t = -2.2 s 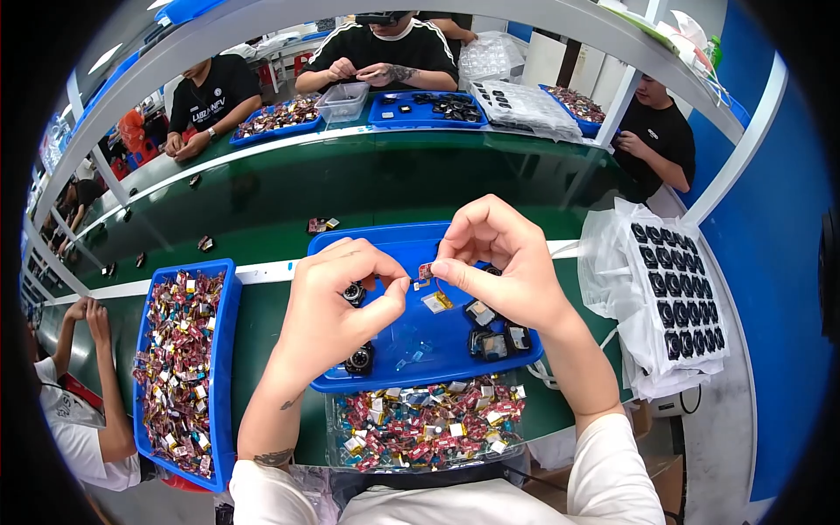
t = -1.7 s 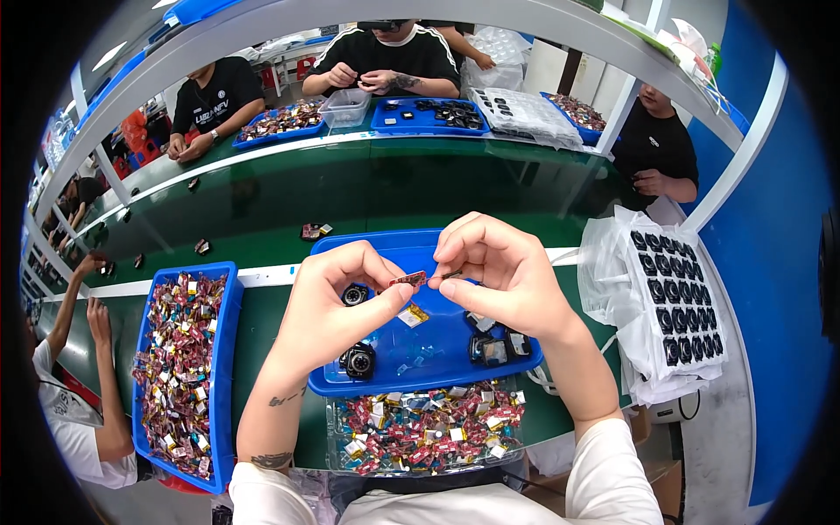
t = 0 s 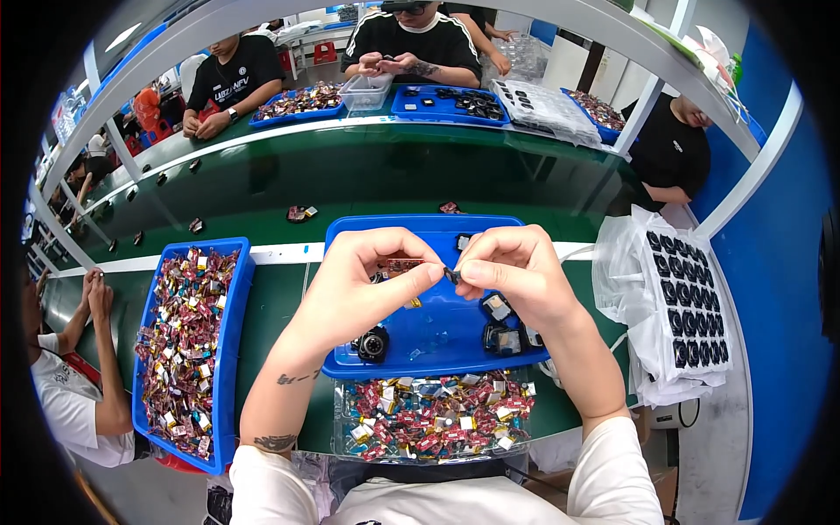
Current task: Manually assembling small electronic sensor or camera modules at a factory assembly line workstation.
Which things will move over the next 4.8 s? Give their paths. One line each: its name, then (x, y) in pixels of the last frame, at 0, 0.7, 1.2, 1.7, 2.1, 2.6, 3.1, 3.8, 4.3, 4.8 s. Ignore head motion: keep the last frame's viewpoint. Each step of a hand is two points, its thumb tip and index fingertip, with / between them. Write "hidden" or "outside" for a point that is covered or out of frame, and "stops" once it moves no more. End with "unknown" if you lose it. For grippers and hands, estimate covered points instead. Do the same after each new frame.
red circuit board with battery: (400, 265) (386, 252) (326, 215) (328, 225) (335, 222) (344, 227) (319, 226) (381, 247) (374, 246) (373, 245)
black camera housing: (348, 308) (348, 308) (348, 308) (348, 308) (348, 308) (348, 308) (380, 259) (432, 247) (423, 249) (421, 250)
black camera housing: hidden hidden (355, 284) (360, 285) (467, 319) stops
left hand: (439, 271)/(437, 270) (427, 257)/(422, 256) (362, 208)/(362, 210) (368, 216)/(364, 215) (371, 213)/(371, 216) (380, 222)/(375, 222) (365, 221)/(364, 220) (408, 254)/(405, 250) (404, 244)/(399, 247) (400, 245)/(396, 248)
right hand: (469, 267)/(458, 271) (466, 269)/(454, 252) (465, 316)/(465, 313) (361, 296)/(356, 260) (476, 250)/(472, 237) (391, 307)/(391, 289) (386, 272)/(370, 248) (425, 253)/(414, 231) (417, 256)/(410, 230) (416, 254)/(408, 232)

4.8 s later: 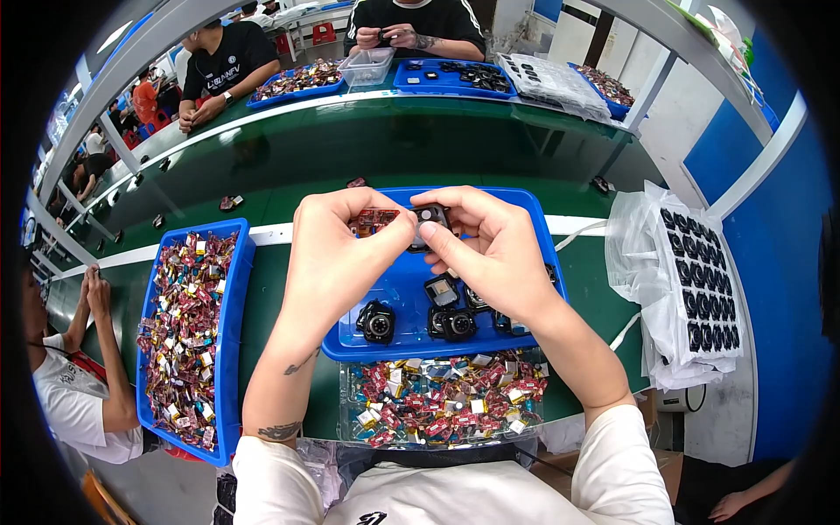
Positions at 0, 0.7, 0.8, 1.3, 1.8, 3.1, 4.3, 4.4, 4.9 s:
red circuit board with battery: (377, 219) (416, 218) (427, 218) (441, 214) (445, 200) hidden (317, 122) stops
black camera housing: (429, 222) (447, 217) (448, 218) (460, 214) (448, 201) (324, 122) stops
red circuit board with battery: hidden hidden hidden hidden hidden hidden (451, 240) (446, 245) (395, 243)
left hand: (407, 218)/(402, 222) (419, 223)/(409, 218) (421, 229)/(412, 224) (438, 227)/(430, 217) (434, 215)/(420, 206) (364, 164)/(359, 208) (428, 262)/(415, 249) (431, 260)/(419, 236) (386, 241)/(377, 235)
right hand: (423, 227)/(414, 204) (450, 207)/(447, 192) (450, 209)/(450, 194) (453, 214)/(458, 198) (457, 199)/(459, 187) (455, 397)/(445, 373) (472, 233)/(478, 217) (465, 247)/(469, 226) (437, 245)/(434, 239)

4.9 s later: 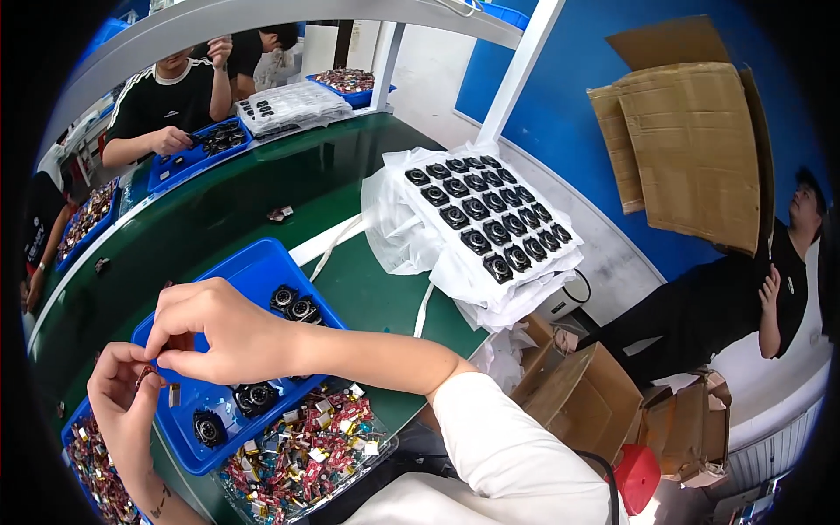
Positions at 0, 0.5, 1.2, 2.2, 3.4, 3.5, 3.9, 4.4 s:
red circuit board with battery: (148, 374) (138, 374) (116, 392) (119, 392) (141, 374) (141, 373) (139, 371) (147, 344)
black camera housing: (232, 341) (232, 341) (232, 341) (256, 324) (184, 346) (183, 346) (176, 351) (175, 335)
left hand: (151, 371)/(143, 370) (161, 373)/(155, 371) (169, 361)/(169, 359) (171, 367)/(170, 362) (172, 345)/(173, 352) stops
right hand: (164, 363)/(159, 360) (169, 358)/(171, 355) (176, 334)/(181, 338) (234, 292)/(221, 277) (190, 354)/(178, 332) (191, 354)/(179, 334) (181, 341)/(174, 330) (187, 319)/(178, 312)

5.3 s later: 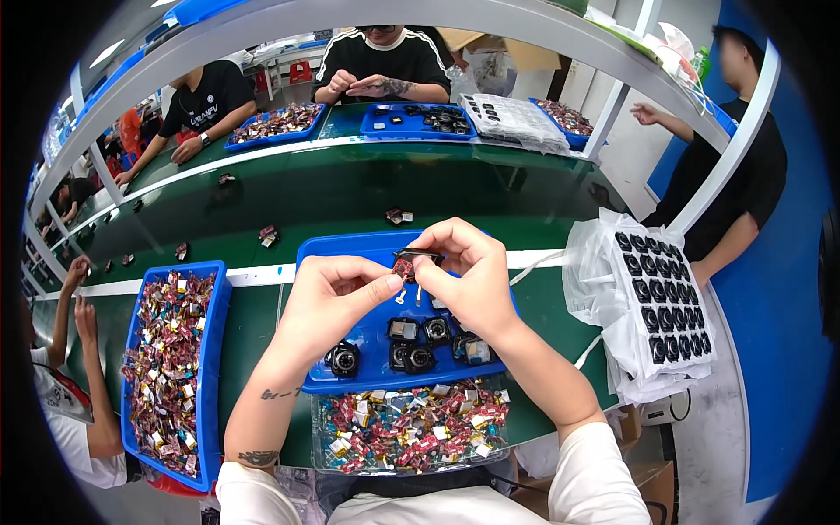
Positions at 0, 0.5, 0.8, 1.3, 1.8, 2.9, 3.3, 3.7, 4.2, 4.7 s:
red circuit board with battery: (403, 269) (399, 264) (395, 265) (406, 260) (503, 220) (447, 228) stops
black camera housing: (417, 262) (409, 266) (401, 268) (411, 261) (505, 222) (447, 230) stops
red circuit board with battery: hidden hidden hidden hidden hidden hidden (394, 319) (396, 297) (415, 278) (375, 285)
left hand: (400, 282)/(401, 281) (393, 275)/(391, 276) (391, 272)/(378, 277) (386, 275)/(368, 269) (334, 231)/(339, 249) (401, 300)/(401, 287) (393, 292)/(389, 305) (384, 293)/(382, 287) (394, 292)/(387, 279) (390, 296)/(392, 270)
right hand: (414, 260)/(418, 249) (410, 265)/(414, 250) (409, 270)/(413, 256) (421, 252)/(414, 237) (507, 214)/(509, 216) (427, 412)/(422, 398) (416, 322)/(415, 317) (406, 307)/(406, 295) (427, 286)/(428, 276) (425, 278)/(414, 266)

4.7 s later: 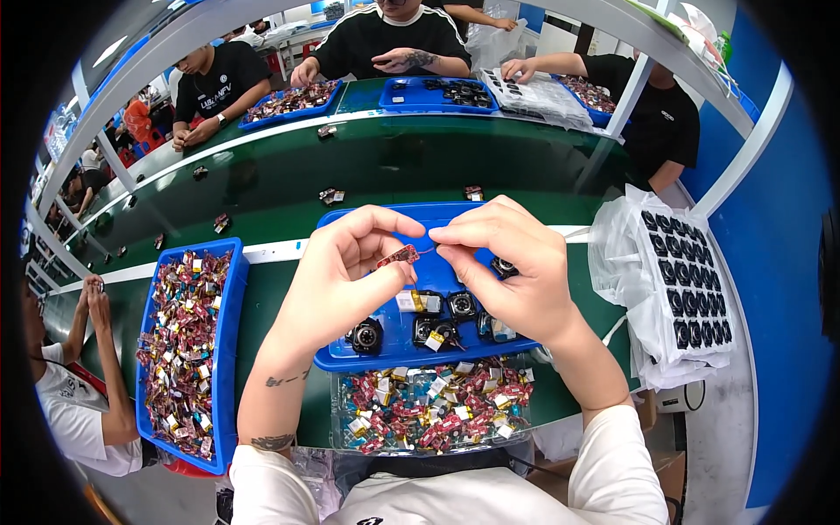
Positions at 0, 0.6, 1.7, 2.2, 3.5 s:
red circuit board with battery: (398, 257) (393, 256) (368, 236) (365, 241) (380, 250)
black camera housing: (427, 303) (427, 303) (421, 302) (425, 274) (423, 250)
left hand: (414, 269)/(416, 242) (419, 263)/(414, 257) (395, 237)/(388, 237) (393, 243)/(390, 245) (402, 245)/(402, 243)
right hand: (451, 250)/(441, 236) (438, 257)/(434, 255) (429, 311)/(427, 286) (418, 274)/(412, 257) (423, 242)/(427, 227)

